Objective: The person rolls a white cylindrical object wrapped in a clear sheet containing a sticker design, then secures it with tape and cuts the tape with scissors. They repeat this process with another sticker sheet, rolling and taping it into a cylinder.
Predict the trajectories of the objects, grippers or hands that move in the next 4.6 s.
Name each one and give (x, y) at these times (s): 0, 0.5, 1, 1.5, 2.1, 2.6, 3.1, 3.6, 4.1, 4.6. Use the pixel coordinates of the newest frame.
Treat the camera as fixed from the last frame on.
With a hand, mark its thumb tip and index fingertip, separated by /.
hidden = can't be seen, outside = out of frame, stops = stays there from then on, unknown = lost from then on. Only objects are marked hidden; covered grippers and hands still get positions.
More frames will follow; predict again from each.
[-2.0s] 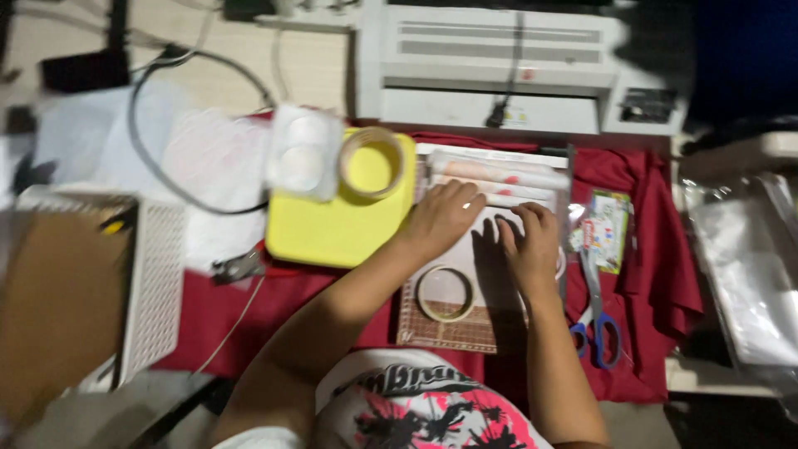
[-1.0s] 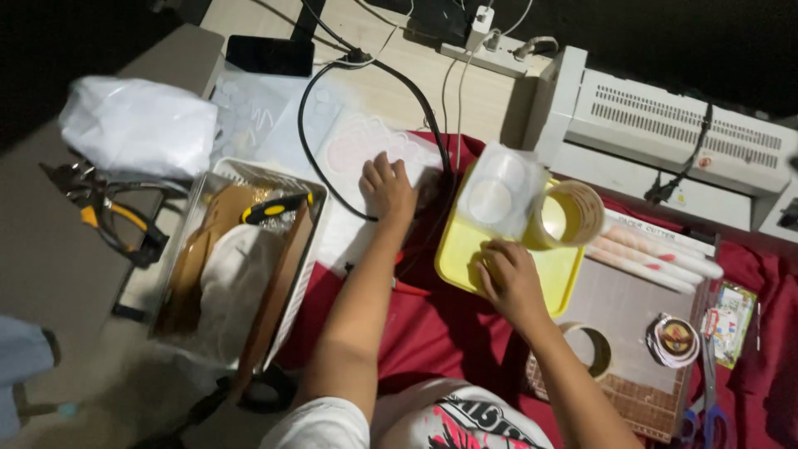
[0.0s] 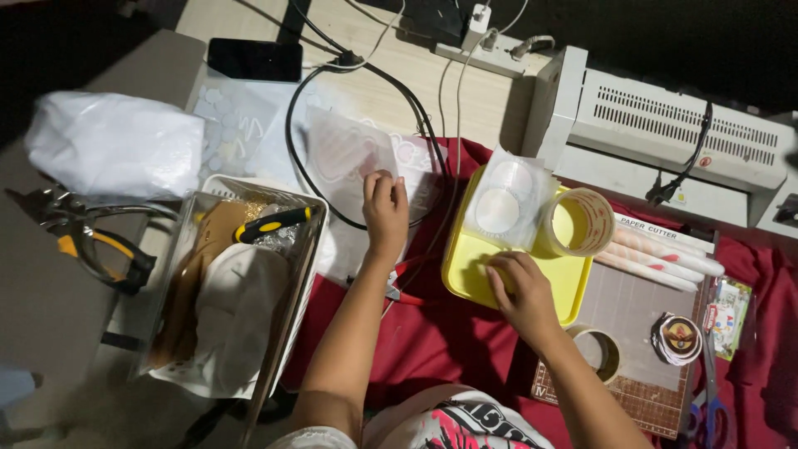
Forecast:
translucent printed sticker sheet: (353, 162) (356, 163) (413, 138) (569, 160) (543, 232) (442, 193) (390, 161) (446, 180) (594, 298) (605, 308)
left hand: (401, 181)/(397, 185) (426, 198)/(413, 178) (406, 203)/(363, 176) (421, 207)/(394, 170) (467, 232)/(456, 194) (368, 186)/(370, 172) (354, 173)/(349, 164) (370, 201)/(364, 190) (495, 268)/(496, 251) (525, 349)/(537, 342)
right hand: (490, 273)/(492, 262) (396, 199)/(409, 163) (496, 144)/(480, 139) (663, 171)/(641, 172) (638, 213)/(620, 210) (513, 171)/(506, 166) (498, 162)/(495, 142) (522, 292)/(527, 266) (573, 389)/(574, 378) (574, 352)/(571, 340)

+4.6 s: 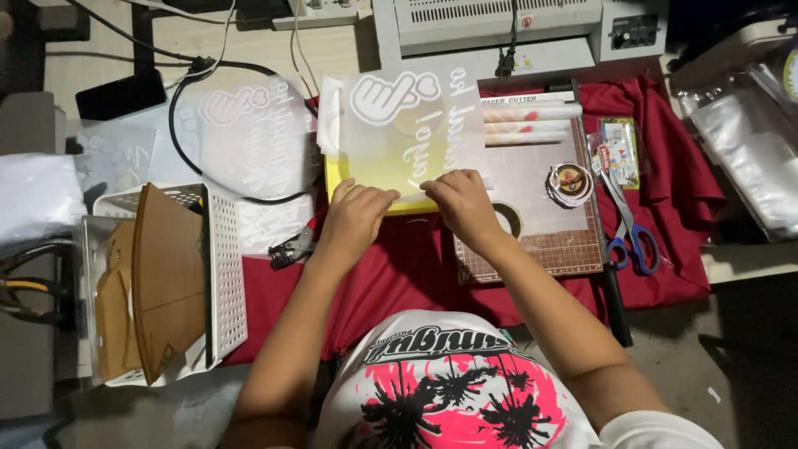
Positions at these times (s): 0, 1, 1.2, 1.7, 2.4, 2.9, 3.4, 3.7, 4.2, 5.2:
translucent printed sticker sheet: (411, 135) (406, 145) (404, 141) (401, 139) (396, 134) (396, 143) (396, 143) (398, 149) (399, 149) (397, 157)
left hand: (387, 207)/(393, 196) (399, 216)/(408, 202) (402, 214)/(406, 201) (400, 209)/(404, 190) (394, 202)/(393, 186) (395, 202)/(394, 187) (393, 200)/(388, 182) (390, 193)/(388, 180) (382, 191)/(388, 180) (383, 193)/(387, 176)
right hand: (436, 196)/(425, 186) (431, 218)/(428, 198) (434, 213)/(431, 197) (429, 200)/(424, 190) (424, 196)/(423, 186) (427, 192)/(424, 179) (429, 191)/(427, 176) (428, 187)/(427, 175) (425, 195)/(422, 176) (426, 185)/(428, 170)

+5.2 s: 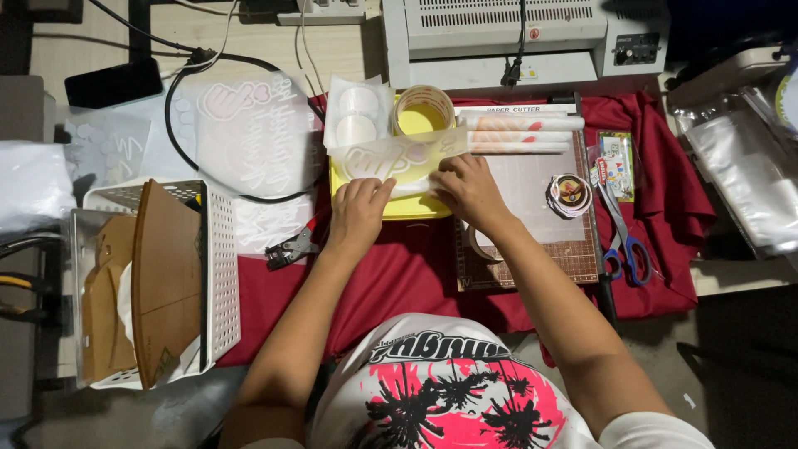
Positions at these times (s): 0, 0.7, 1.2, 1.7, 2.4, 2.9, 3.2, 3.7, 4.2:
translucent printed sticker sheet: (401, 165) (402, 173) (405, 173) (407, 174) (409, 172) (411, 170) (410, 168) (414, 170) (432, 161)
left hand: (386, 200)/(391, 182) (389, 199)/(388, 186) (382, 193)/(388, 178) (385, 190)/(387, 175) (390, 194)/(388, 174) (387, 184)/(387, 170) (389, 183)/(386, 169) (393, 186)/(385, 164) (415, 180)/(412, 162)
right hand: (430, 194)/(432, 178) (430, 203)/(432, 185) (432, 197)/(436, 177) (436, 187)/(436, 171) (443, 182)/(441, 165) (444, 174)/(448, 159) (445, 168)/(447, 154) (448, 168)/(446, 152) (462, 145)/(463, 123)

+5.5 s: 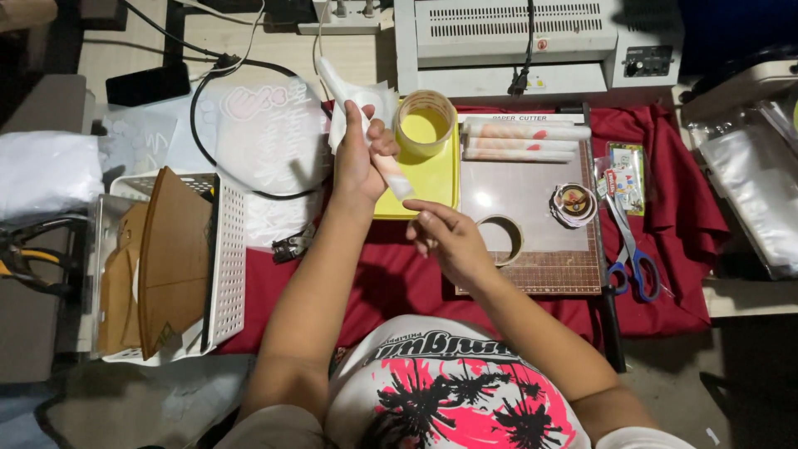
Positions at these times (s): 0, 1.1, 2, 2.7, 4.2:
translucent printed sticker sheet: (365, 130) (366, 136) (367, 143) (468, 184) (485, 195)
beige masking tape roll: (496, 241) (496, 241) (496, 241) (495, 242) (471, 176)
left hand: (348, 103)/(371, 111) (340, 114)/(372, 117) (344, 117)/(372, 128) (485, 197)/(481, 197) (496, 210)/(485, 175)
right hand: (424, 215)/(405, 206) (425, 198)/(407, 207) (414, 202)/(420, 204) (515, 236)/(532, 239) (506, 183)/(512, 182)

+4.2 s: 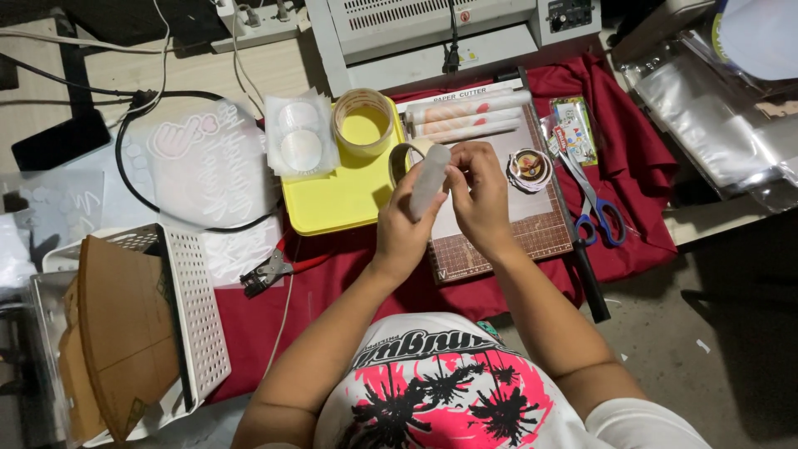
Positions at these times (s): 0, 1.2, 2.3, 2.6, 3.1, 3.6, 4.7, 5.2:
translucent printed sticker sheet: (428, 185) (406, 185) (431, 198) (406, 198) (389, 203) (397, 204) (414, 207) (427, 211)
beige masking tape roll: (411, 167) (431, 200) (468, 208) (447, 207) (425, 211) (432, 211) (445, 217) (458, 225)
blue-handled scissors: (591, 198) (591, 198) (593, 206) (639, 209) (524, 199) (509, 200) (521, 204) (599, 194)
left hand: (443, 196)/(423, 163) (432, 196)/(435, 167) (461, 213)/(457, 180) (439, 212)/(432, 179) (421, 221)/(415, 183) (429, 226)/(427, 188) (440, 225)/(442, 198) (452, 229)/(452, 200)
right hand: (447, 167)/(451, 164) (438, 172)/(450, 165) (586, 233)/(608, 219) (644, 246)/(665, 223) (581, 240)/(561, 185) (564, 241)/(537, 186) (570, 238)/(543, 190) (595, 217)/(614, 185)

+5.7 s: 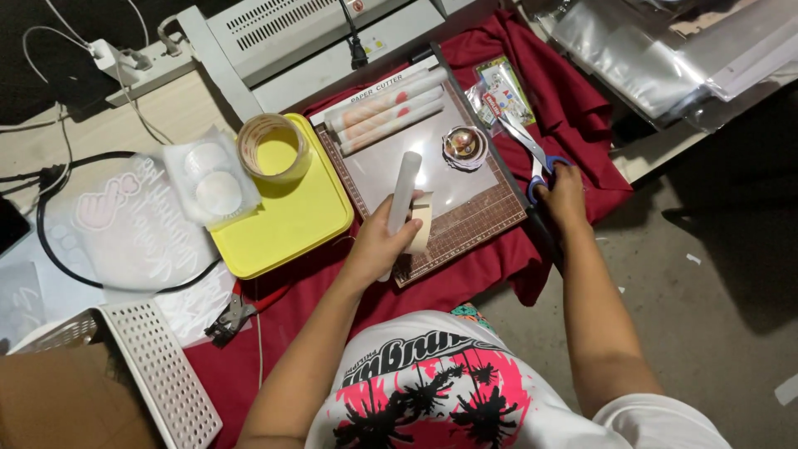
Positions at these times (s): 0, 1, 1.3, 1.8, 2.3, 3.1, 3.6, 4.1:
translucent printed sticker sheet: (400, 210) (423, 211) (367, 212) (325, 222) (299, 217) (283, 214) (287, 210) (296, 213)
beige masking tape roll: (418, 224) (410, 216) (455, 198) (458, 205) (429, 218) stops
left hand: (420, 224)/(417, 196) (421, 236)/(404, 178) (390, 211)/(379, 184) (280, 202)/(348, 203) (282, 202)/(309, 200) (274, 205)/(293, 194) (280, 206)/(299, 193) (270, 211)/(299, 183)
right hand: (538, 187)/(556, 162) (418, 188)/(416, 184) (441, 174)/(442, 168) (410, 198)/(416, 194) (365, 185)/(361, 182) (294, 218)/(305, 214) (296, 219)/(305, 201) (304, 223)/(298, 208)

